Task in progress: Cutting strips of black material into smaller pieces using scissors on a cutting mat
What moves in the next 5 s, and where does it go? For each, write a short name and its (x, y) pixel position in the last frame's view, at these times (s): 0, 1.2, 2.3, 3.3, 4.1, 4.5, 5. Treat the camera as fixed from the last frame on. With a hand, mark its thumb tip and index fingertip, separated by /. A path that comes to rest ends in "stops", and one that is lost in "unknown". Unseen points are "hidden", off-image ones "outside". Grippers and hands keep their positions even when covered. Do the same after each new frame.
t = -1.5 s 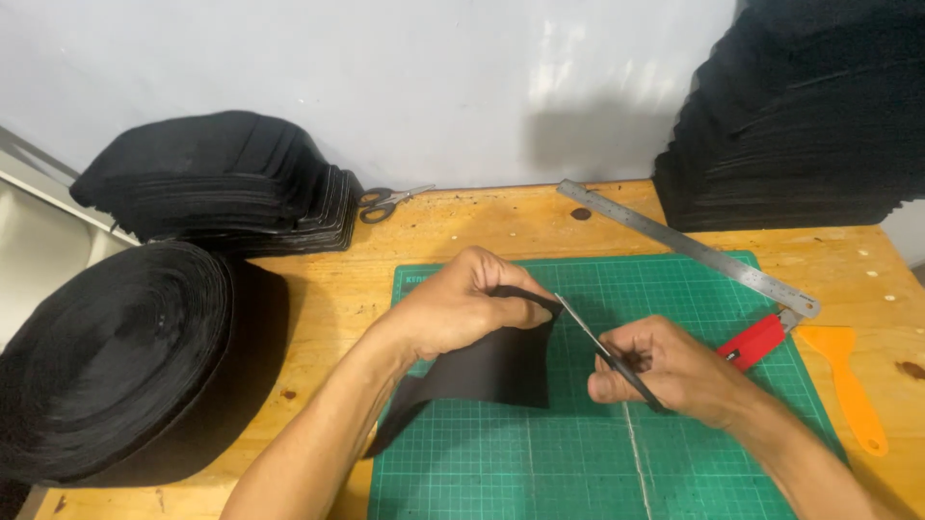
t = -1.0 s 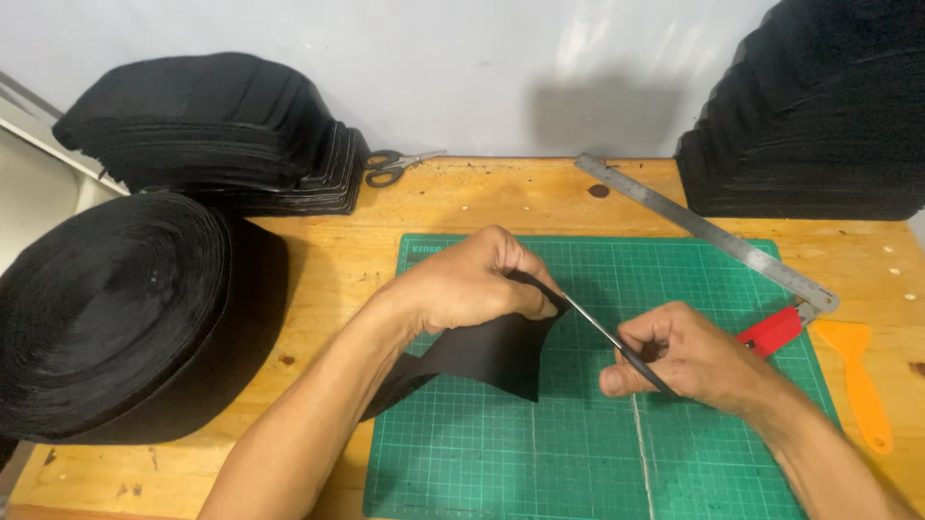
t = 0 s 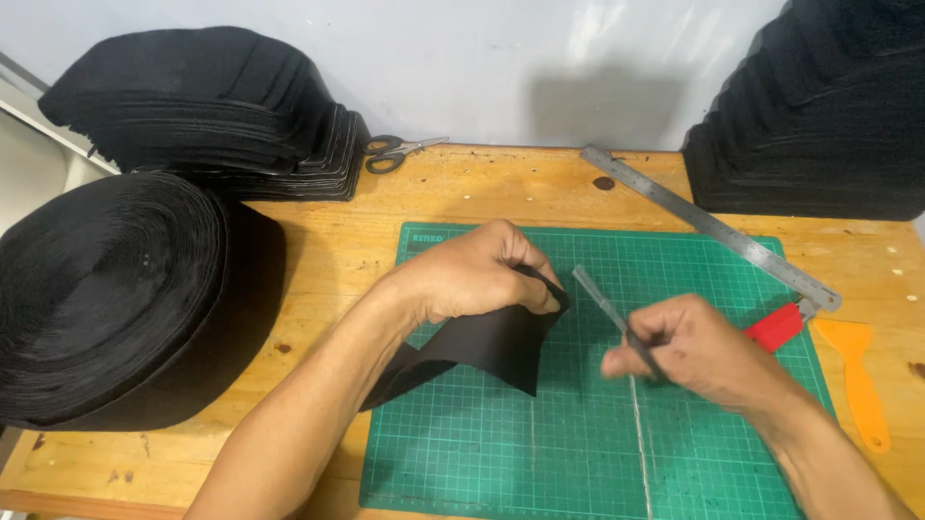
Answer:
black fabric strip: (484, 345) (501, 379) (504, 363) (506, 331) (528, 320) (544, 316) (548, 343)
black-handled scissors: (623, 328) (665, 291) (689, 292) (620, 328) (640, 306) (635, 341) (647, 328)
left hand: (554, 306)/(561, 307) (587, 328)/(600, 335) (587, 310)/(588, 320) (574, 275)/(595, 264) (588, 249)/(578, 264) (590, 230)/(560, 252) (608, 264)/(583, 283)
right hand: (596, 365)/(655, 369) (620, 312)/(660, 282) (635, 319)/(673, 287) (587, 360)/(628, 375) (611, 331)/(613, 336) (589, 347)/(590, 342) (599, 329)/(631, 354)

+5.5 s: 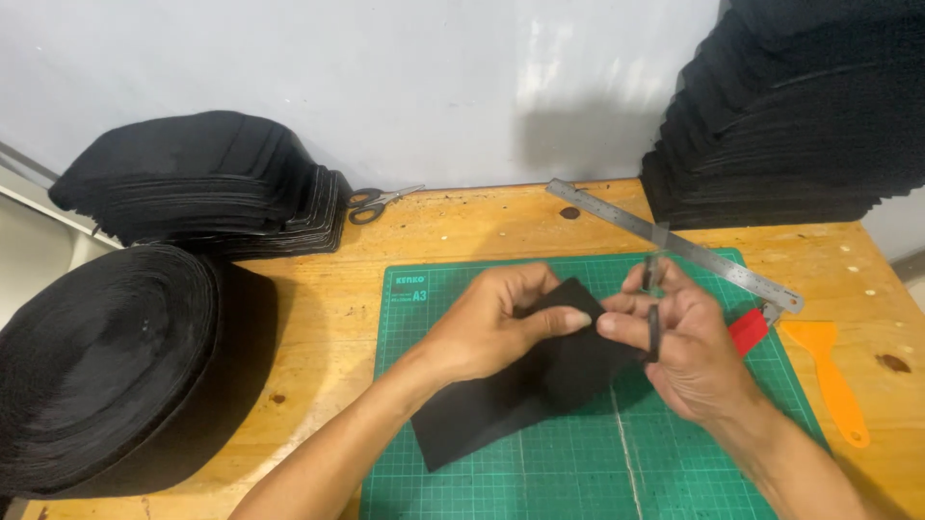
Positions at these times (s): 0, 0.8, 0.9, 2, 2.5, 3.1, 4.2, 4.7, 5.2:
black fabric strip: (523, 387) (510, 389) (511, 388) (521, 408) (528, 403) (522, 409) (513, 378) (512, 380) (561, 351)
black-handled scissors: (653, 289) (625, 302) (625, 302) (649, 288) (693, 272) (660, 286) (604, 336) (604, 331) (604, 325)
left hand: (579, 320)/(569, 317) (557, 283)/(549, 254) (555, 277)/(545, 256) (582, 331)/(577, 312) (580, 316)/(568, 307) (579, 324)/(584, 317) (542, 296)/(563, 268) (543, 298)/(564, 270) (544, 262)/(527, 257)
right hand: (598, 323)/(624, 286) (588, 333)/(617, 297) (587, 333)/(618, 297) (606, 311)/(638, 282) (643, 292)/(674, 267) (614, 315)/(645, 282) (576, 369)/(619, 380) (575, 364)/(633, 370) (581, 344)/(559, 336)

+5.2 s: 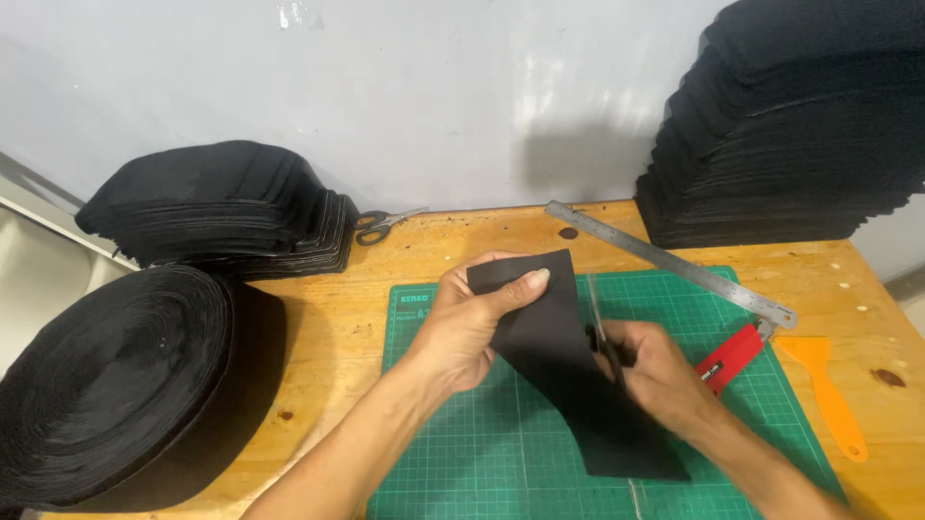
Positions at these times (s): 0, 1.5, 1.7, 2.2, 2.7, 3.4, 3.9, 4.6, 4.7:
black fabric strip: (561, 364) (506, 360) (535, 395) (540, 413) (532, 403) (505, 381) (447, 318) (537, 375) (542, 367)
black-handled scissors: (603, 339) (627, 308) (590, 390) (599, 430) (595, 415) (702, 252) (758, 267) (616, 282) (617, 274)
left hand: (542, 278)/(527, 274) (541, 279)/(561, 273) (571, 340)/(561, 340) (572, 364)/(557, 369) (559, 349)/(540, 359) (511, 278)/(518, 267) (440, 229)/(438, 212) (571, 313)/(577, 256) (573, 294)/(582, 250)
right hand: (581, 358)/(559, 351) (585, 333)/(597, 346) (552, 400)/(558, 392) (572, 411)/(567, 417) (570, 414)/(565, 419) (688, 296)/(659, 271) (689, 302)/(710, 247) (589, 320)/(631, 278) (589, 316)/(620, 268)

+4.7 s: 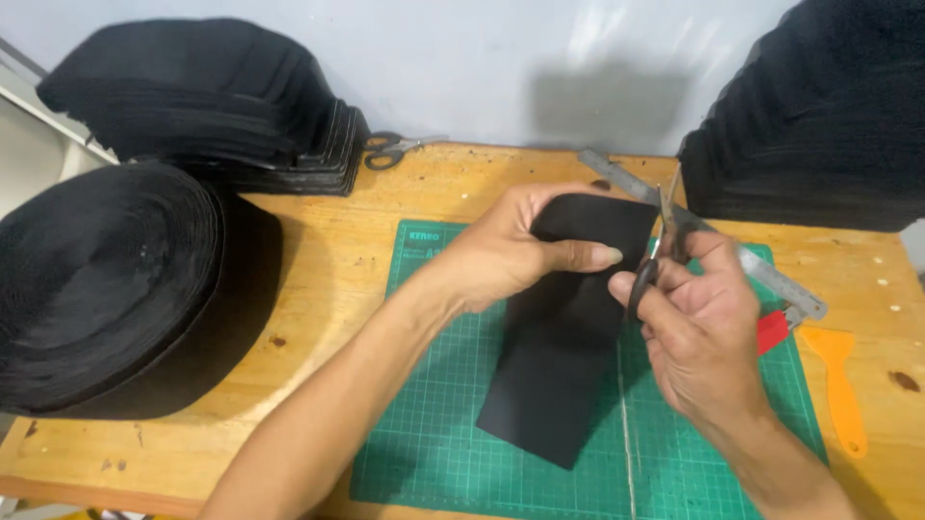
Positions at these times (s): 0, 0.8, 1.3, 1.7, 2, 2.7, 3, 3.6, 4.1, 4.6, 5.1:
black fabric strip: (564, 332) (529, 318) (518, 329) (517, 331) (517, 327) (547, 343) (557, 348) (559, 353) (559, 353) (547, 345) (524, 334)
black-handled scissors: (661, 241) (618, 280) (611, 280) (611, 280) (611, 279) (623, 295) (626, 299) (623, 303) (620, 298) (618, 293) (611, 293)
left hand: (614, 259)/(631, 210) (584, 200)/(581, 191) (585, 214)/(574, 199) (590, 221)/(579, 206) (590, 214)/(581, 205) (611, 234)/(599, 226) (619, 240)/(602, 231) (618, 236)/(606, 231) (617, 236)/(605, 231) (610, 233)/(602, 224) (601, 234)/(595, 224)
right hand: (620, 283)/(663, 235) (605, 306)/(607, 320) (606, 310)/(609, 327) (596, 305)/(596, 320) (598, 307)/(599, 323) (614, 326)/(602, 333) (614, 332)/(599, 325) (613, 329)/(591, 327) (611, 326)/(586, 329) (611, 328)/(594, 334) (604, 327)/(595, 336)

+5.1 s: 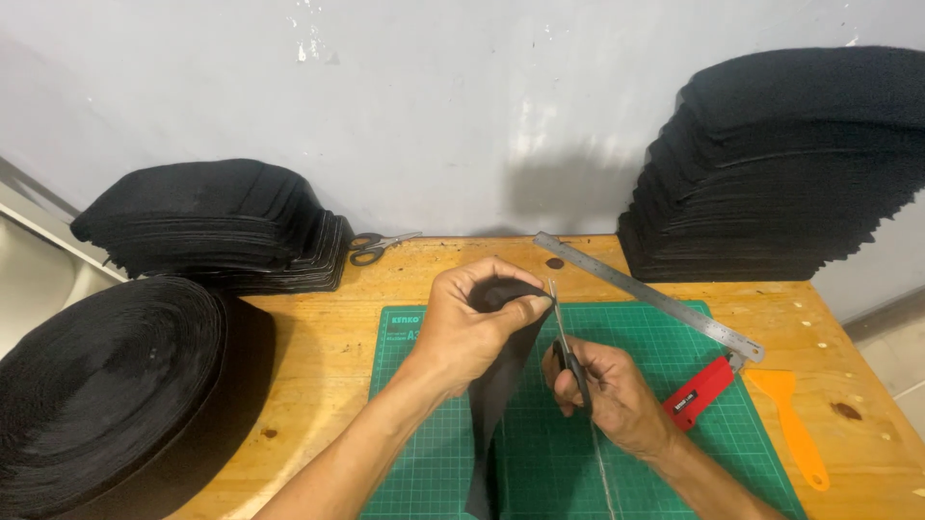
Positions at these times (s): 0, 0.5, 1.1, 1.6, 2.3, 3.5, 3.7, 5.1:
black fabric strip: (494, 393) (468, 393) (455, 393) (448, 390) (450, 392) (476, 390) (478, 392) (453, 391)
left hand: (547, 300)/(540, 292) (532, 304)/(510, 281) (528, 307)/(510, 282) (522, 306)/(505, 282) (524, 307)/(507, 284) (530, 295)/(505, 279) (530, 295)/(505, 280) (522, 304)/(499, 280)
right hand: (561, 379)/(561, 391) (550, 383)/(563, 396) (551, 386)/(569, 400) (554, 387)/(569, 403) (558, 384)/(564, 402) (554, 375)/(560, 391) (552, 374)/(562, 390) (561, 383)/(579, 403)

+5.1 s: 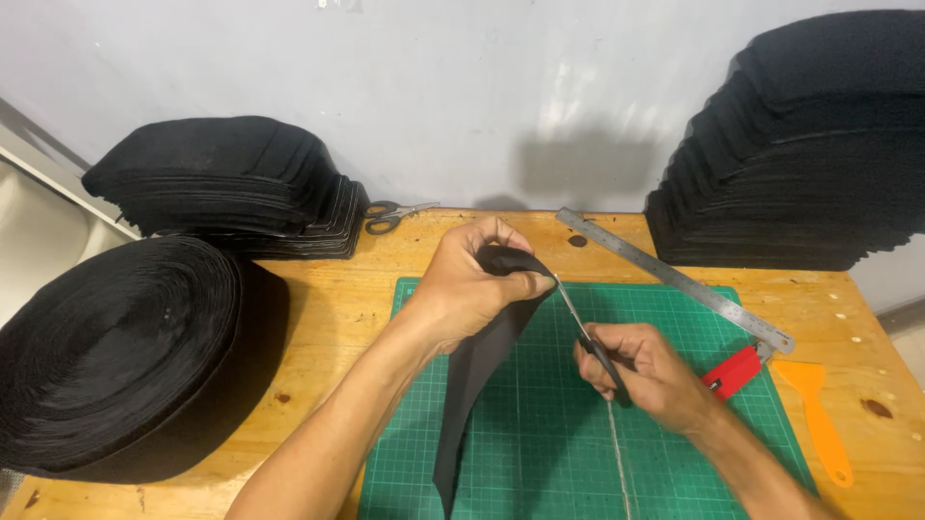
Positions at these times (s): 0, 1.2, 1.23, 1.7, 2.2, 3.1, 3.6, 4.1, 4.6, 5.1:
black fabric strip: (471, 368) (489, 366) (492, 365) (532, 375) (519, 369) (567, 383) stops
black-handled scissors: (588, 339) (609, 313) (611, 312) (617, 306) (609, 316) (604, 324) (600, 322) (602, 324) stops
left hand: (547, 283)/(524, 257) (542, 253)/(520, 244) (544, 251)/(521, 243) (559, 254)/(536, 246) (560, 263)/(531, 241) (580, 268)/(572, 256) (575, 271)/(566, 258) (575, 268)/(564, 257) (577, 270)/(566, 258) (576, 264)/(541, 279)
right hand: (582, 366)/(600, 387) (596, 334)/(595, 358) (600, 334)/(596, 356) (609, 326)/(602, 348) (614, 345)/(595, 361) (592, 338)/(562, 306) (585, 336)/(575, 346) (588, 341)/(572, 351) (588, 341)/(583, 357) (590, 346)/(600, 367)

